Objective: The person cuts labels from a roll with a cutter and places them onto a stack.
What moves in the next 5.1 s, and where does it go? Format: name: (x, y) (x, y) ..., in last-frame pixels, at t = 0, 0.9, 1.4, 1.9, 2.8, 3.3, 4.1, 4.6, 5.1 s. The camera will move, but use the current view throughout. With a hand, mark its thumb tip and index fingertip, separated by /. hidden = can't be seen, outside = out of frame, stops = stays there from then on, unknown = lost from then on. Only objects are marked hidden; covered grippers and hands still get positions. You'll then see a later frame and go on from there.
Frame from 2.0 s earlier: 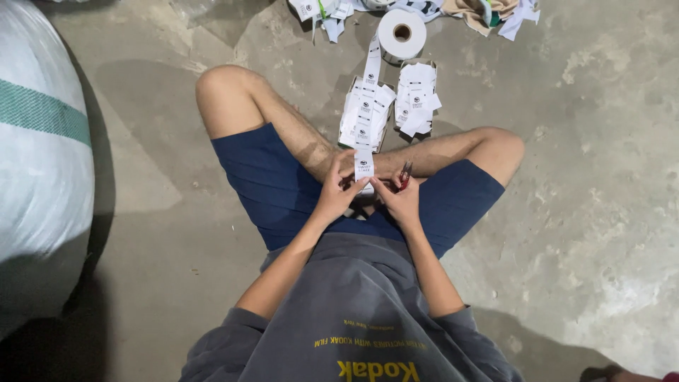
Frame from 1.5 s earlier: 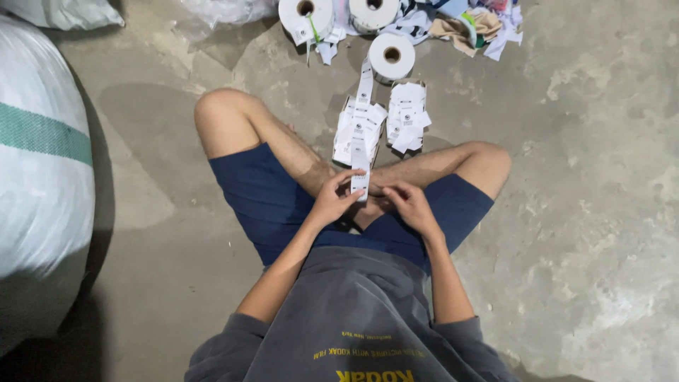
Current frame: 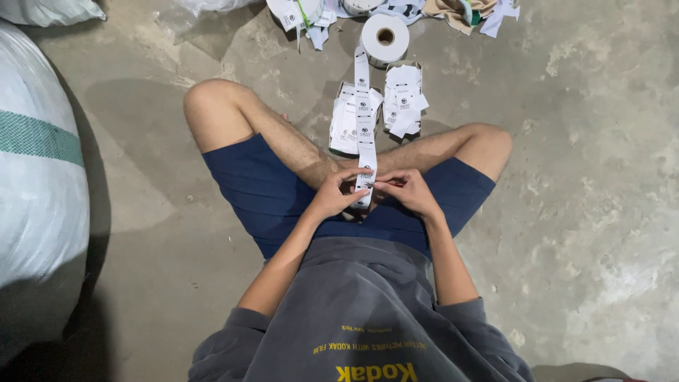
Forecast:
red-handled thread snips: (386, 185) (383, 187) (382, 188) (381, 188) (409, 165) (420, 154) (436, 131) (432, 104) (398, 168)
white label roll: (385, 37) (385, 37) (385, 37) (385, 37) (385, 37) (380, 42) (373, 54) stops
printed label strip: (365, 138) (368, 136) (370, 134) (371, 138) (359, 126) (345, 118) (338, 131) (350, 133) (354, 136)
white printed label: hidden hidden hidden hidden (379, 174) (394, 157) (411, 135) (407, 110) (401, 110)
left hand: (369, 191)/(373, 167) (369, 197)/(374, 174) (370, 197)/(376, 174) (372, 198)/(377, 175) (344, 170)/(345, 155) (329, 173)/(336, 150) (312, 178)/(332, 175) (351, 175)/(336, 148) (372, 193)/(362, 158)
right hand: (373, 185)/(373, 176) (373, 188)/(373, 181) (372, 189)/(372, 184) (369, 191)/(370, 187) (391, 166)/(395, 177) (402, 153)/(407, 163) (419, 130)/(426, 141) (413, 103)/(422, 110) (377, 166)/(380, 174)

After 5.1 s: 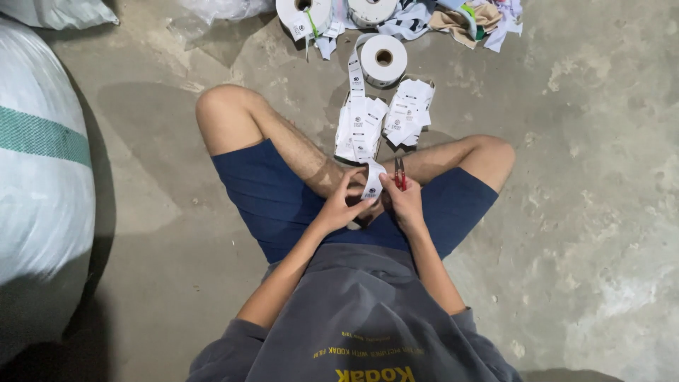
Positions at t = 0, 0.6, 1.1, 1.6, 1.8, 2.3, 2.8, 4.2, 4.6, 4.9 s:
red-handled thread snips: (400, 176) (389, 187) (389, 186) (387, 189) stops
printed label strip: (358, 143) (352, 142) (351, 146) (356, 144) (358, 143) (364, 143) (370, 142) stops
left hand: (374, 200)/(365, 165) (359, 180)/(358, 160) (363, 186)/(360, 173) (371, 191)/(368, 166) (371, 191)/(369, 169) (373, 193)/(372, 170) (372, 199)/(372, 176) stops
right hand: (379, 174)/(382, 181) (371, 184)/(374, 199) (384, 187)/(382, 182) (382, 190)/(383, 187) (384, 189)/(385, 187) (380, 190)/(380, 187) stops

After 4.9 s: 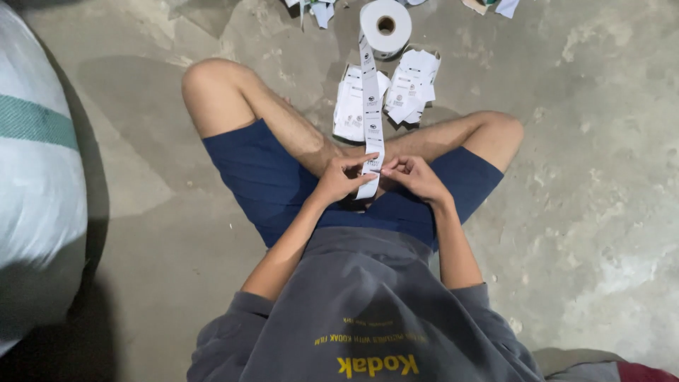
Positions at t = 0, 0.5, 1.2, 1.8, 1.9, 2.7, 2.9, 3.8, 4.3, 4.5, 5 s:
red-handled thread snips: (389, 170) (388, 170) (388, 170) (387, 170) (387, 169) (389, 168) (389, 170) (394, 166) (427, 142) (431, 123) (395, 108)
white label roll: (385, 27) (385, 27) (385, 27) (385, 27) (385, 27) (385, 27) (385, 27) (385, 27) (385, 27) (385, 27) (373, 48)
printed label strip: (371, 117) (374, 116) (374, 117) (373, 117) (373, 115) (374, 106) (372, 109) (370, 108) (344, 95) (329, 98) (332, 115)
white printed label: hidden hidden hidden hidden hidden (369, 185) (369, 187) (371, 182) (397, 156) (404, 133) (374, 94)
left hand: (377, 179)/(377, 154) (378, 179)/(379, 153) (378, 181)/(379, 156) (378, 180)/(378, 154) (377, 178)/(375, 152) (381, 183)/(382, 153) (380, 183)/(381, 152) (376, 178)/(372, 146) (329, 142)/(329, 133) (313, 140)/(313, 131) (311, 168)/(311, 156)
right hand: (382, 170)/(382, 168) (381, 171)/(380, 169) (379, 172)/(379, 171) (378, 172)/(380, 172) (380, 172)/(381, 172) (384, 173)/(385, 172) (382, 172)/(383, 172) (388, 168)/(386, 164) (409, 144)/(412, 155) (415, 119)/(419, 133) (378, 103)/(381, 103)

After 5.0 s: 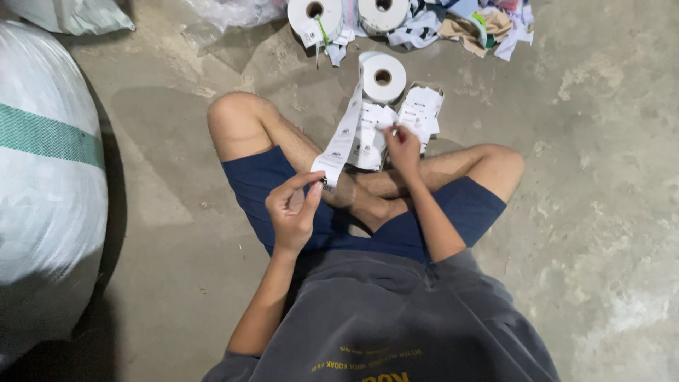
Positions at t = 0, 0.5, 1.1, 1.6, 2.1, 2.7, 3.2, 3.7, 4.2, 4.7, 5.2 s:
red-handled thread snips: (401, 134) (399, 175) (399, 186) (393, 190) (398, 186) (394, 186) (395, 190) stops
left hand: (322, 183)/(322, 173) (380, 200)/(364, 174) (365, 175)/(357, 151) (373, 181)/(373, 166) (372, 185)/(369, 170) (370, 187)/(370, 171) (375, 196)/(377, 176) (378, 194)/(378, 175) (379, 199)/(380, 180) stops
right hand: (385, 129)/(388, 129) (392, 173)/(388, 190) (376, 184)/(379, 191) (374, 190)/(383, 202) (376, 184)/(379, 190) (389, 187)/(390, 184) (384, 191)/(387, 190) (385, 192)/(388, 190) (383, 197)/(384, 191) stops

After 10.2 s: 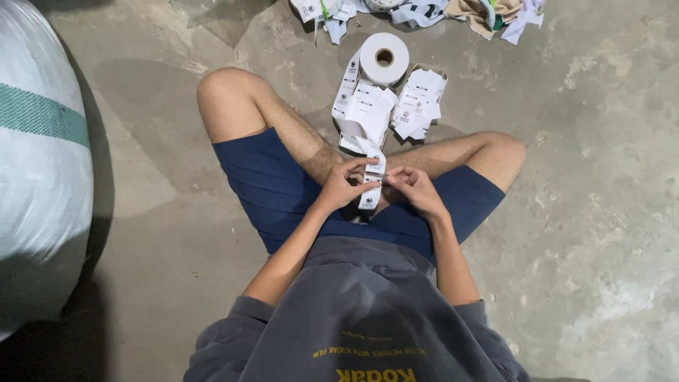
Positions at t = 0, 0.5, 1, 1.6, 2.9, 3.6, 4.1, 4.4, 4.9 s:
red-handled thread snips: (390, 177) (406, 167) (431, 101) (397, 161) (394, 170) (394, 164) (396, 156) (394, 162) (396, 166)
printed label strip: (350, 129) (338, 123) (333, 129) (342, 122) (365, 130) (369, 130) (356, 135) (357, 132) (361, 131)
white printed label: (370, 193) (380, 175) (410, 117) (415, 113) stops
left hand: (378, 187)/(377, 161) (368, 170)/(367, 156) (353, 162)/(356, 156) (369, 174)/(351, 137) (364, 173)/(364, 146) (371, 172)/(362, 137) (362, 164)/(365, 137) (365, 157)/(364, 135) (367, 165)/(360, 135)
right hand: (389, 179)/(388, 177) (389, 168)/(394, 177) (418, 107)/(420, 116) (389, 155)/(391, 180) (370, 171)/(372, 165) (375, 163)/(376, 162) (396, 153)/(385, 155) (389, 161)/(386, 151) (383, 163)/(386, 160)

